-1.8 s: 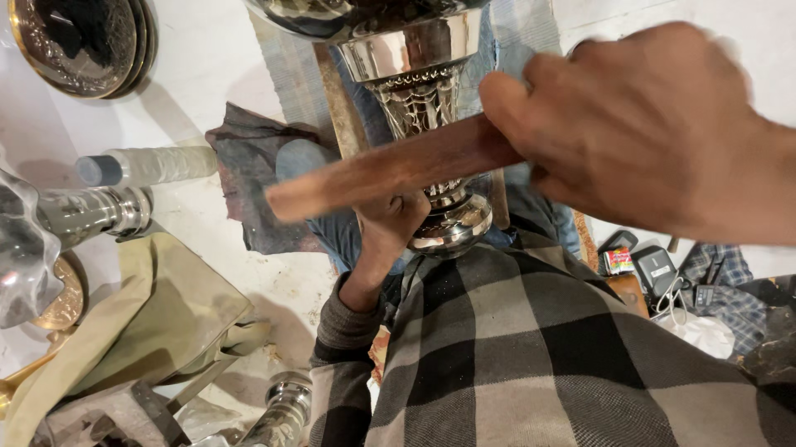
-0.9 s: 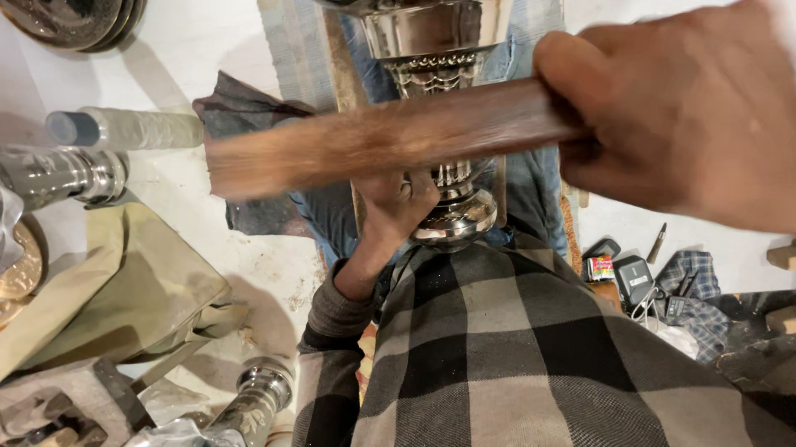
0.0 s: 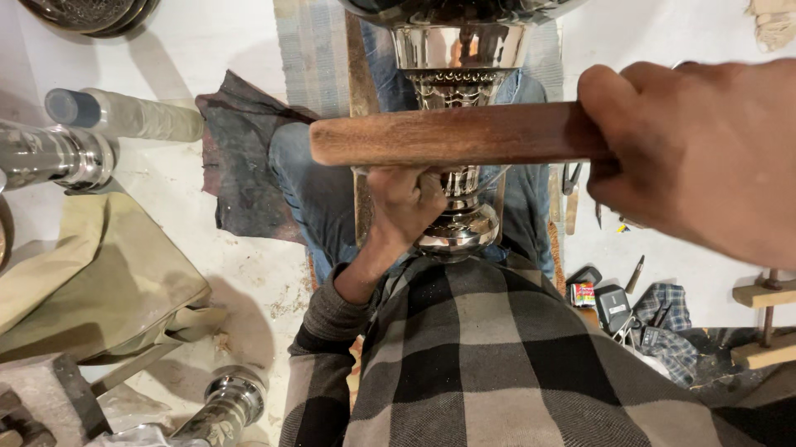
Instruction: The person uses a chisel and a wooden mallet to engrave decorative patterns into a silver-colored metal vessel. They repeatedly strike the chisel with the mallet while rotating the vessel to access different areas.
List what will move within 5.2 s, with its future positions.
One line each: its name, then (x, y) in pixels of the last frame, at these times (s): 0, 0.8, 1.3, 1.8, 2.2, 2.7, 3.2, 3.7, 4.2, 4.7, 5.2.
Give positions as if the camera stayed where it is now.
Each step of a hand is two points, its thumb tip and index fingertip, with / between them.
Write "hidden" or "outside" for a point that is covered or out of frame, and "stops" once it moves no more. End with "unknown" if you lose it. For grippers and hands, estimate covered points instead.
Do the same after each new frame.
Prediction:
wooden mallet stick: (466, 135) (443, 135) (583, 55) (501, 101) (478, 56) (477, 117) (463, 112) (468, 114) (479, 55) (472, 81) (458, 109)
small metal chisel: hidden hidden (421, 131) (453, 142) (457, 144) hidden hidden hidden (471, 138) (469, 135) hidden
large engraved silver vase: (456, 75) (456, 75) (465, 66) (483, 28) (500, 31) stops
left hand: (425, 164)/(437, 166) (428, 161)/(442, 154) (418, 157)/(427, 130) (438, 169)/(450, 122) (434, 161)/(451, 129) (447, 169)/(461, 139) (450, 170)/(460, 145) (452, 176)/(461, 137) (451, 158)/(462, 120) (456, 148)/(462, 120) (456, 153)/(461, 149)
right hand: (614, 159)/(628, 135) (562, 147)/(574, 82) (542, 128)/(587, 145) (575, 170)/(581, 141) (608, 158)/(610, 107) (646, 147)/(639, 107) (641, 154)/(643, 124) (642, 152)/(643, 137) (651, 160)/(656, 104) (627, 146)/(611, 87) (649, 152)/(643, 118)

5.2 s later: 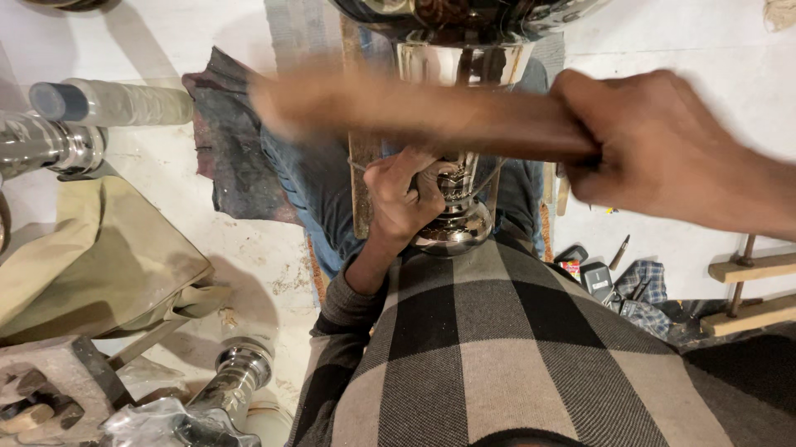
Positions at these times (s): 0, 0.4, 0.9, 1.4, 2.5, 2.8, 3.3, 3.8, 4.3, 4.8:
wooden mallet stick: (435, 117) (462, 125) (475, 128) (473, 132) (566, 76) (511, 58) (484, 78) (488, 126) (486, 129) (452, 98)
small metal chisel: hidden hidden hidden hidden (452, 148) (456, 143) (404, 137) (443, 165) (461, 162) (464, 155)
large engraved silver vase: (461, 79) (461, 79) (461, 79) (461, 79) (461, 79) (461, 79) (450, 105) (471, 106) (480, 106) (480, 106)
left hand: (434, 156)/(439, 155) (429, 158)/(442, 138) (430, 166)/(442, 138) (428, 168)/(448, 137) (434, 157)/(443, 135) (430, 161)/(442, 139) (423, 157)/(409, 133) (434, 157)/(442, 159) (454, 149)/(462, 146) (456, 153)/(460, 152)
right hand: (598, 157)/(594, 127) (609, 164)/(609, 127) (613, 167)/(615, 129) (604, 170)/(611, 137) (575, 162)/(601, 124) (580, 158)/(583, 109) (530, 164)/(557, 143) (557, 208)/(563, 172) (647, 189)/(639, 134) (634, 189)/(630, 132)

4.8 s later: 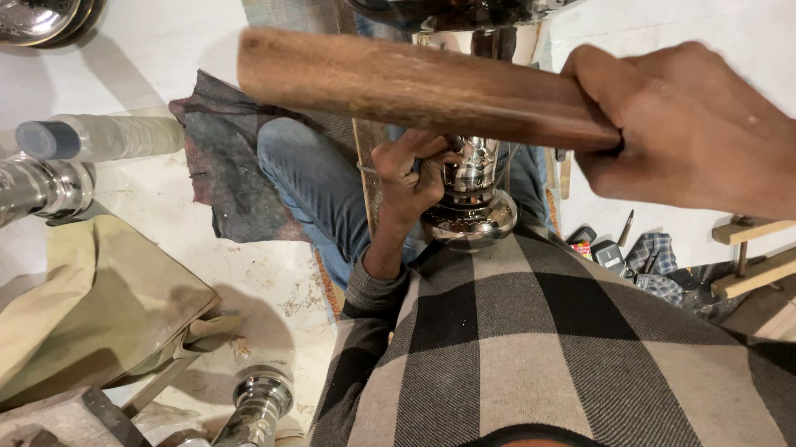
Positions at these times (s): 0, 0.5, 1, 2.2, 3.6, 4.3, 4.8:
wooden mallet stick: (435, 92) (437, 104) (446, 127) (431, 66) (430, 133) (400, 103) (442, 105)
small metal chisel: (453, 144) (452, 150) hidden (439, 150) (442, 162) (434, 150) (439, 149)
left hand: (445, 144)/(448, 142) (439, 145)/(446, 142) (433, 156)/(447, 150) (436, 152)/(434, 149) (430, 157)/(440, 155) (426, 161)/(429, 157) (430, 155)/(437, 141)
right hand: (610, 148)/(598, 98) (614, 152)/(611, 112) (609, 161)/(608, 120) (542, 151)/(536, 94) (562, 148)/(555, 105) (574, 148)/(559, 102) (587, 146)/(575, 102)

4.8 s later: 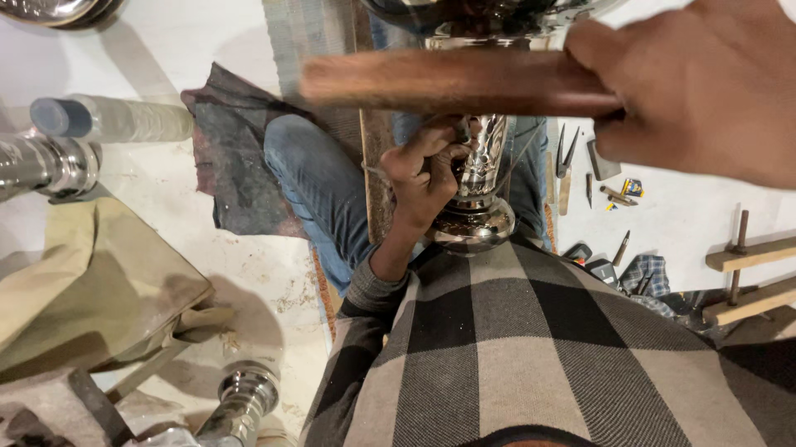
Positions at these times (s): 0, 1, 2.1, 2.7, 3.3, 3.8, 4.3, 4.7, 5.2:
wooden mallet stick: (466, 82) (457, 45) (453, 104) (426, 93) (462, 104) (461, 109) (461, 32) (447, 92) (586, 60)
small metal chisel: (459, 133) (450, 125) (460, 144) (460, 142) (462, 142) (463, 143) (454, 120) (463, 132) (403, 110)
left hand: (448, 139)/(458, 123) (461, 141)/(454, 120) (446, 143)/(450, 129) (451, 140)/(458, 133) (453, 137)/(462, 141) (449, 139)/(464, 134) (454, 129)/(455, 129) (451, 134)/(459, 119) (428, 135)/(410, 101)
right hand: (626, 134)/(617, 84) (546, 148)/(546, 82) (603, 151)/(588, 84) (613, 153)/(602, 96) (610, 153)/(604, 93) (614, 152)/(610, 99) (603, 120)/(593, 54) (574, 116)/(562, 50) (538, 135)/(577, 154)

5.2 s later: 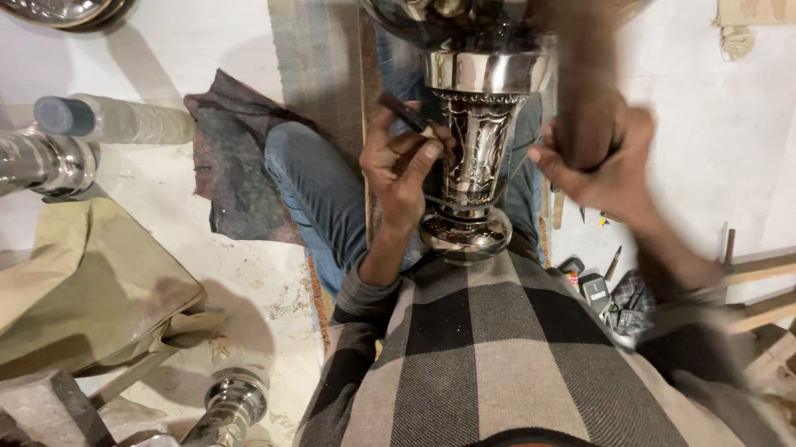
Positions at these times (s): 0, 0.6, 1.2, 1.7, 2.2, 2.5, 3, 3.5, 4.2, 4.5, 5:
wooden mallet stick: (587, 75) (603, 113) (548, 28) (417, 59) (458, 89) (440, 62) (447, 72) (457, 83) (568, 65) (577, 155) (495, 130)
small metal chisel: (408, 117) (452, 119) (465, 118) (463, 127) (468, 133) (465, 125) (467, 128) (466, 125) (418, 99) (459, 123) (454, 143)
large engraved silver vase: (483, 89) (487, 89) (487, 75) (487, 75) (487, 75) (487, 75) (487, 75) (487, 75) (493, 75) (495, 82) (517, 82)
left hand: (431, 142)/(415, 108) (456, 130)/(458, 108) (454, 134)/(462, 104) (445, 144)/(453, 120) (460, 134)/(461, 107) (453, 136)/(454, 110) (452, 133)/(461, 110) (455, 123)/(459, 98) (446, 122)/(423, 81) (465, 134)/(464, 114) (463, 157)/(460, 143)
right hand: (540, 146)/(577, 165) (522, 196)/(537, 194) (572, 136)/(585, 66) (592, 152)/(587, 67) (606, 137)/(603, 68) (574, 136)/(557, 27) (613, 138)/(609, 77) (616, 122)/(595, 54) (541, 133)/(591, 99) (520, 205)/(529, 207) (534, 191)/(551, 183)

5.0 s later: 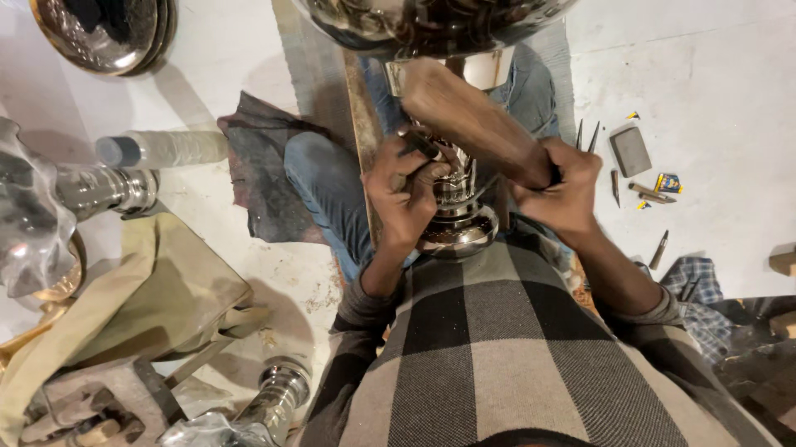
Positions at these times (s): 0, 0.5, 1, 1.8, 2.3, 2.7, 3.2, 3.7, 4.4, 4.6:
wooden mallet stick: (479, 124) (494, 131) (427, 136) (415, 155) (393, 157) (427, 147) (409, 141) (397, 138) (411, 97) (451, 128)
small metal chisel: (423, 145) (433, 159) (422, 171) hidden hidden hidden hidden hidden (437, 147) (435, 144)
large engraved silver vase: (448, 87) (456, 82) (472, 70) stops
left hand: (435, 157)/(427, 145) (429, 156)/(431, 161) (423, 165)/(420, 172) (426, 180)/(425, 171) (428, 174)/(423, 162) (428, 169)/(431, 170) (433, 157)/(438, 156) (437, 157)/(438, 157) (436, 156)/(441, 150) (444, 151)/(450, 151)
right hand: (525, 183)/(541, 174) (514, 189)/(522, 180) (557, 153)/(541, 113) (555, 156)/(538, 109) (543, 159)/(541, 109) (542, 151)/(539, 102) (555, 143)/(545, 101) (556, 149)/(541, 82) (602, 141)/(582, 91) (582, 130)/(566, 77)

